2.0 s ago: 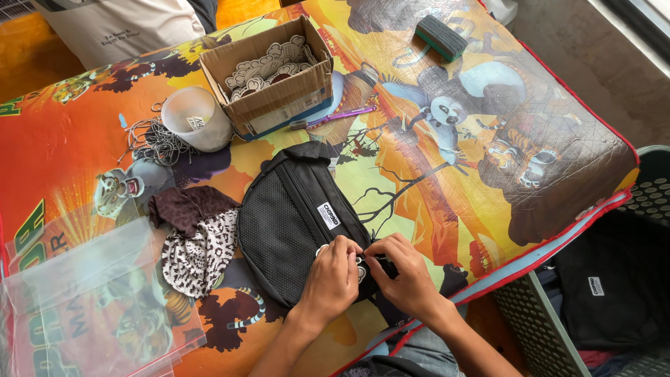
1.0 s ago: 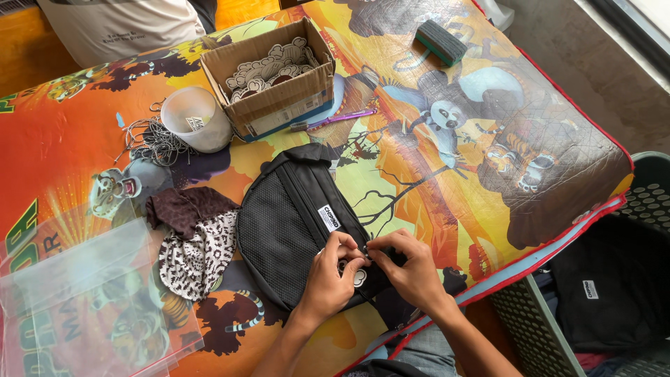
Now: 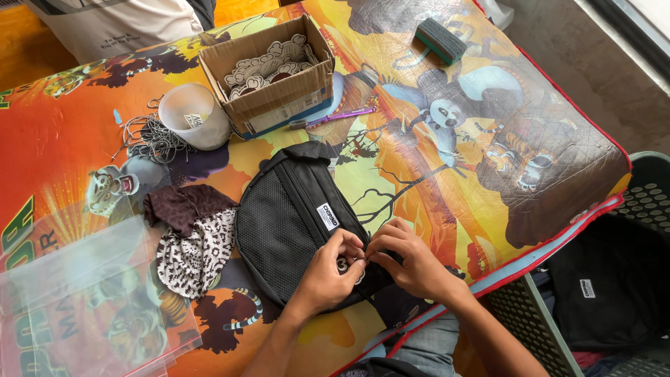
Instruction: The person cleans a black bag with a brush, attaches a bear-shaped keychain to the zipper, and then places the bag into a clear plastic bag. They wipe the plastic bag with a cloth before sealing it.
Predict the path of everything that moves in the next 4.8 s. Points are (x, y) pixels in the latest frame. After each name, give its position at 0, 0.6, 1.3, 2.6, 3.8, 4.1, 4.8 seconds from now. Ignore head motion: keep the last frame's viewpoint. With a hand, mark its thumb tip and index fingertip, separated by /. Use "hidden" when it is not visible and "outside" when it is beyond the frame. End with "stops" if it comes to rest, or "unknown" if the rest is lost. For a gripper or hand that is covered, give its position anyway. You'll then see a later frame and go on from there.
left hand: (362, 262)/(360, 249) (361, 260)/(352, 253) (361, 253)/(360, 263) stops

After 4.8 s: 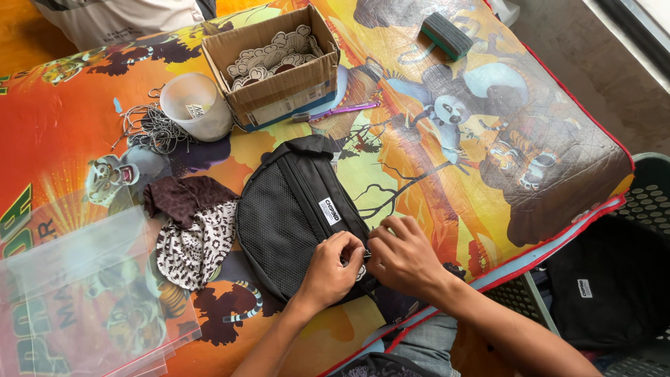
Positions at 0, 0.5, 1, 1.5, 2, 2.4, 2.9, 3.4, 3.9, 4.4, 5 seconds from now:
black waist bag: (301, 221) (301, 221) (301, 221) (304, 231) (434, 193) (459, 167) stops
bear-shaped keychain: (353, 264) (353, 265) (351, 257) (426, 132) stops
clear plastic zip bag: hidden hidden hidden hidden hidden hidden (61, 337) (17, 353) outside outside (315, 243)
left hand: (363, 250)/(362, 256) (362, 250)/(361, 257) (355, 263)/(350, 263) (356, 341)/(346, 294) (327, 185)/(320, 171) (351, 224)/(350, 202) (116, 365)/(114, 352) outside/(114, 370) outside/(100, 342) outside/(83, 369) (260, 192)/(241, 184)
right hand: (374, 245)/(376, 249) (373, 247)/(373, 251) (363, 226)/(371, 218) (296, 185)/(284, 140) (500, 214)/(506, 214) (511, 209)/(539, 210) (227, 299)/(215, 280) (147, 331)/(160, 324) (94, 340)/(80, 353) outside (392, 271)/(399, 275)

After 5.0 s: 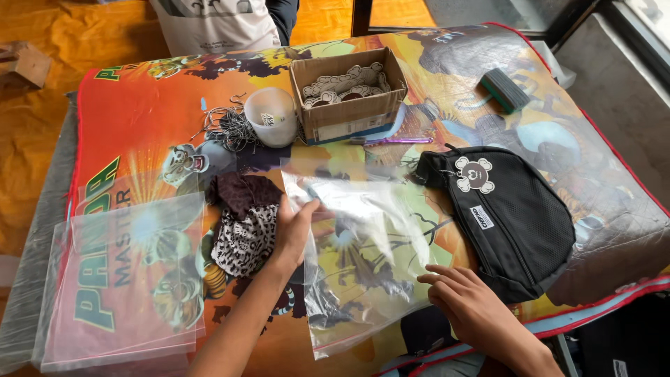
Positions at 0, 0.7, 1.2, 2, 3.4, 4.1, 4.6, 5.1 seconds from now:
clear plastic zip bag: (361, 257) (360, 241) stops
leopard-print and brown cloth: (247, 222) (247, 222) (232, 219) (317, 248) (318, 219) (325, 217) (354, 213) (366, 211)
left hand: (319, 200)/(299, 191) (333, 261)/(325, 236) (321, 260)/(321, 233) (306, 249)/(304, 213) (314, 272)/(304, 237) (317, 274)/(312, 246) stops
right hand: (430, 299)/(436, 304) (390, 211)/(394, 203) (238, 219)/(221, 209) (320, 280)/(307, 276) (309, 229)/(313, 230) (334, 224)/(328, 201) (358, 210)/(351, 179) (387, 210)/(379, 193)

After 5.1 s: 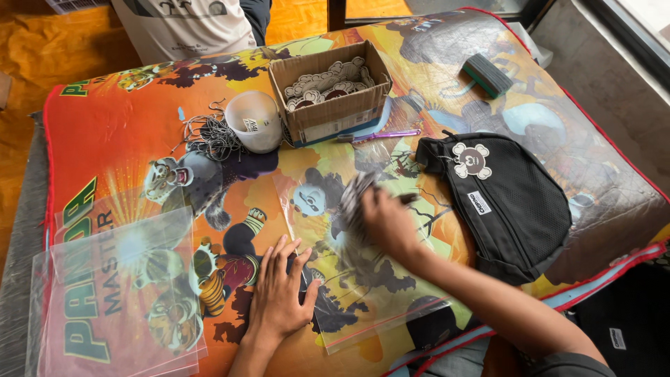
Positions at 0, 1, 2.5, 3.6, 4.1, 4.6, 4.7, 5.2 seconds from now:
leopard-print and brown cloth: (360, 209) (427, 267) (343, 330) (325, 199) (331, 242) (343, 218) (341, 264) (376, 266)
left hand: (318, 281)/(310, 252) (318, 281)/(311, 252) (302, 281)/(307, 252) (325, 295)/(313, 257) stops
right hand: (381, 207)/(372, 190) (441, 277)/(445, 255) (352, 344)/(330, 340) (327, 193)/(327, 186) (340, 255)/(323, 229) (356, 215)/(351, 195) (339, 289)/(319, 263) (385, 284)/(374, 258)

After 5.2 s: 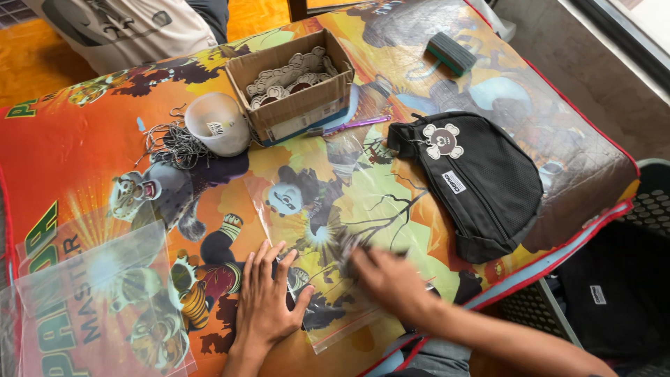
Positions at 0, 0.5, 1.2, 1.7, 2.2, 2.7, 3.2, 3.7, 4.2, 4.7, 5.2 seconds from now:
clear plastic zip bag: (335, 241) (335, 241) (328, 277) (336, 238) (327, 242) stops
leopard-print and brown cloth: (358, 257) (395, 279) (472, 185) (360, 238) (352, 231) (289, 278) (313, 352) (248, 213) (272, 262) (310, 191) (337, 152)
left hand: (311, 288)/(296, 252) (314, 297)/(303, 261) (274, 220)/(285, 230) (281, 162)/(275, 171) (296, 256)/(287, 228) (268, 253)/(269, 226) (253, 277)/(261, 243) (307, 305)/(264, 251) (294, 292)/(263, 266) (294, 294)/(277, 262) (295, 294)/(279, 264)
right hand: (369, 273)/(355, 249) (404, 301)/(393, 285) (492, 165)/(464, 153) (365, 239)/(356, 223) (363, 238)/(353, 225) (290, 289)/(271, 276) (317, 350)/(298, 343) (245, 224)/(236, 210) (280, 269)/(261, 251) (307, 188)/(313, 181) (340, 153)/(342, 151)

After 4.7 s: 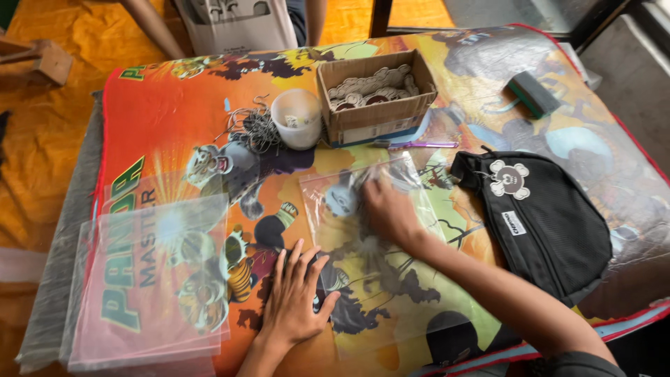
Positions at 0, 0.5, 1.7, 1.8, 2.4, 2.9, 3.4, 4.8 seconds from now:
leopard-print and brown cloth: (368, 199) (402, 168) (454, 256) (435, 261) (428, 297) (347, 304) (381, 262) (296, 190)
left hand: (338, 293)/(328, 258) (338, 293)/(329, 261) (339, 294)/(331, 262) (340, 293)/(332, 261) (340, 294)/(332, 262) (338, 294)/(328, 263) (335, 291)/(327, 259) (333, 311)/(337, 271)
right hand: (366, 195)/(373, 190) (406, 170)/(407, 168) (454, 264)/(460, 246) (431, 286)/(432, 262) (431, 315)/(427, 299) (352, 316)/(345, 298) (384, 269)/(375, 251) (300, 178)/(305, 180)

